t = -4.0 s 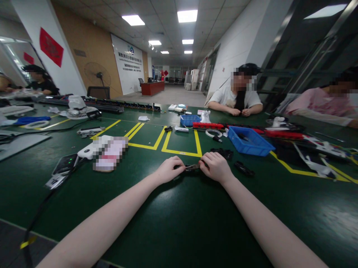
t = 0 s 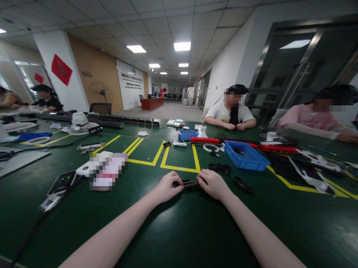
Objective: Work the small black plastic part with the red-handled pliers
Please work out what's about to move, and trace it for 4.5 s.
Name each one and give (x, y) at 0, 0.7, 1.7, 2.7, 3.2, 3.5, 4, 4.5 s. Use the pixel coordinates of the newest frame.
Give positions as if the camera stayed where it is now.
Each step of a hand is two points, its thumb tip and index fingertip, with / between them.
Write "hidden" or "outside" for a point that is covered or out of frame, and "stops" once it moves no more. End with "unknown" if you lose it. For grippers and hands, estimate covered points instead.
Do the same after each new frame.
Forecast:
red-handled pliers: (195, 182) (208, 194) (219, 199) (217, 206) (215, 195) (215, 196) stops
small black plastic part: (180, 185) (186, 189) (190, 188) (191, 190) (191, 188) (193, 190) (191, 192) (192, 193)
left hand: (183, 187)/(182, 187) (186, 191)/(187, 192) (186, 187)/(189, 190) (187, 191)/(190, 191) (187, 192)/(191, 191) (188, 191)/(192, 191) (188, 197)/(190, 194) (189, 199)/(191, 196)
right hand: (198, 177)/(199, 181) (213, 201)/(209, 183) (229, 203)/(220, 187) (227, 209)/(219, 192) (225, 203)/(221, 184) (223, 203)/(220, 187) (224, 202)/(219, 185) (222, 204)/(218, 188)

